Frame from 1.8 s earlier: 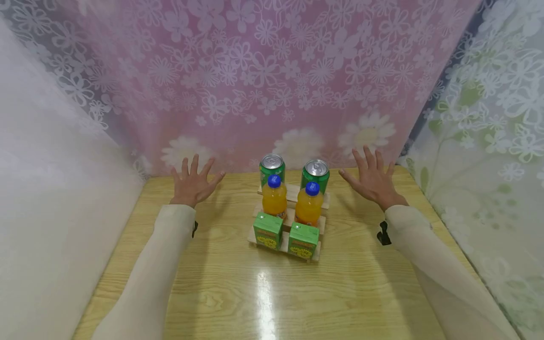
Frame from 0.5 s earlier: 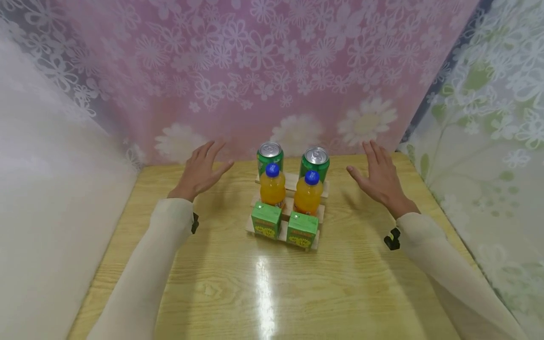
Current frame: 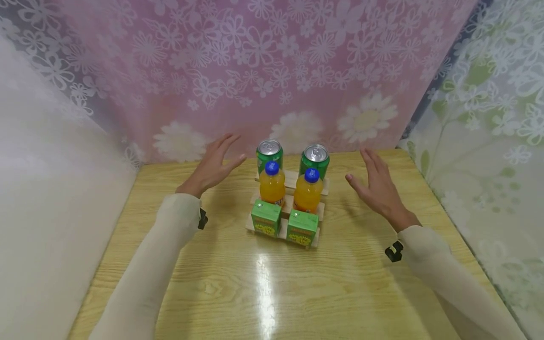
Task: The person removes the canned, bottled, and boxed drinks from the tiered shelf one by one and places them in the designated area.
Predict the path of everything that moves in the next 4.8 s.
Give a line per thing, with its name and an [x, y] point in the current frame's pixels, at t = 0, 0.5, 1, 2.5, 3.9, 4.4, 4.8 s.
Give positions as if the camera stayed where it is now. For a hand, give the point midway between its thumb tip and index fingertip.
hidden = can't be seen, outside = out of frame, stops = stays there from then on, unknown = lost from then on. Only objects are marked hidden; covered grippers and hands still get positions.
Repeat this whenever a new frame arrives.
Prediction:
green soda can: [269, 156] [269, 156] [269, 156] [270, 155] [226, 163] [204, 172] [189, 177]
left hand: [252, 145] [265, 141] [274, 141] [284, 149] [238, 153] [216, 162] [201, 167]
right hand: [362, 162] [354, 176] [346, 187] [334, 189] unknown

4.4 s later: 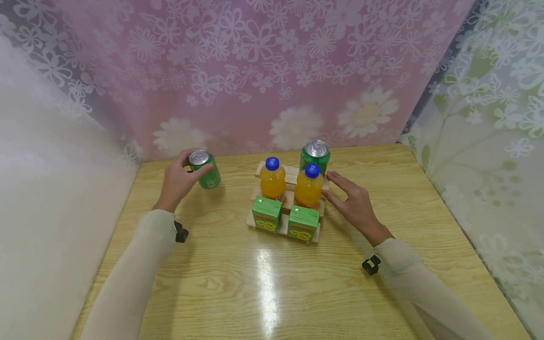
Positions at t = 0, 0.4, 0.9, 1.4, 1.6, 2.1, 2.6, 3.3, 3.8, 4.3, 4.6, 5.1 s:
green soda can: [204, 169] [189, 174] [175, 180] [172, 184] stops
left hand: [216, 158] [201, 164] [187, 168] [182, 174] [182, 175] [180, 176] [179, 176] [190, 161] [208, 150] [236, 143] [251, 140] [276, 137]

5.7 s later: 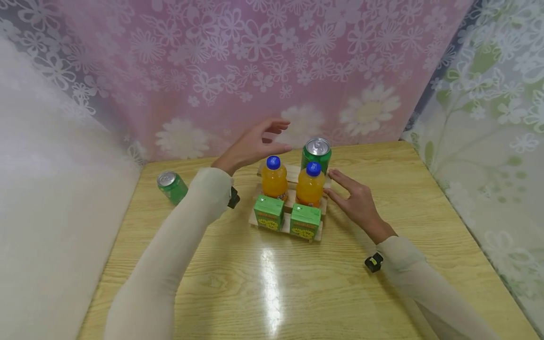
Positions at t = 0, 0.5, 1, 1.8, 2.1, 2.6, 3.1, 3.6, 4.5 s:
green soda can: [316, 156] [316, 156] [316, 156] [317, 156] [316, 156] [316, 155] [308, 144] [287, 136] [243, 143]
left hand: [299, 134] [312, 137] [324, 141] [331, 152] [331, 151] [331, 150] [323, 136] [300, 127] [255, 135]

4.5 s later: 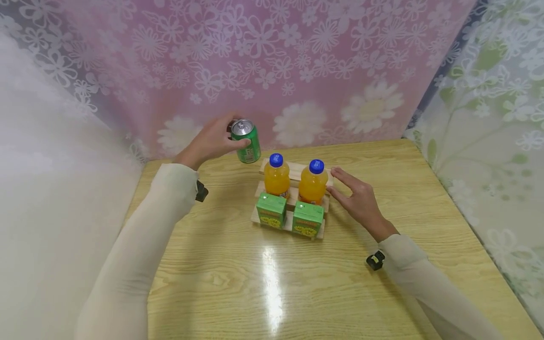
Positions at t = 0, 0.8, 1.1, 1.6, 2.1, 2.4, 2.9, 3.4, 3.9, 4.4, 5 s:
green soda can: [245, 141] [221, 158] [215, 168] [212, 178] stops
left hand: [257, 133] [231, 150] [225, 159] [221, 169] [222, 174] [221, 174] [221, 173] [222, 168] [232, 165] [244, 163] [263, 162]

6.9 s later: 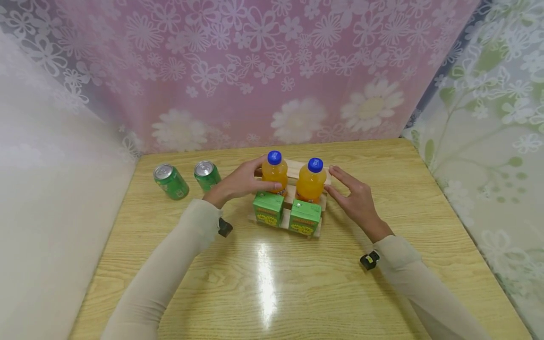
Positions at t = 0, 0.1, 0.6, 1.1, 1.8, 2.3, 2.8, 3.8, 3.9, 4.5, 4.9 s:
orange soda bottle with blue cap: [275, 174] [275, 174] [274, 170] [268, 166] [246, 158] [225, 158] [212, 160] [189, 166] [185, 167] [170, 173] [160, 178]
left hand: [290, 173] [290, 173] [289, 170] [282, 162] [260, 156] [240, 155] [227, 156] [203, 162] [200, 162] [184, 166] [173, 172]

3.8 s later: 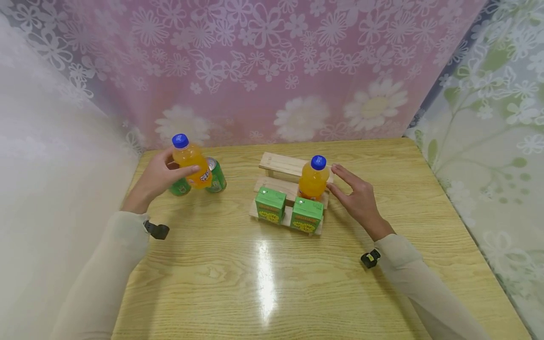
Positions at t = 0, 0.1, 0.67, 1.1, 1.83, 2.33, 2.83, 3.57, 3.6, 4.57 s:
orange soda bottle with blue cap: [192, 162] [189, 163] [174, 169] [164, 174] [150, 185] [146, 194] [145, 198] [145, 203] stops
left hand: [206, 158] [203, 159] [188, 163] [177, 168] [164, 180] [158, 186] [157, 190] [156, 194] [156, 194] [152, 184]

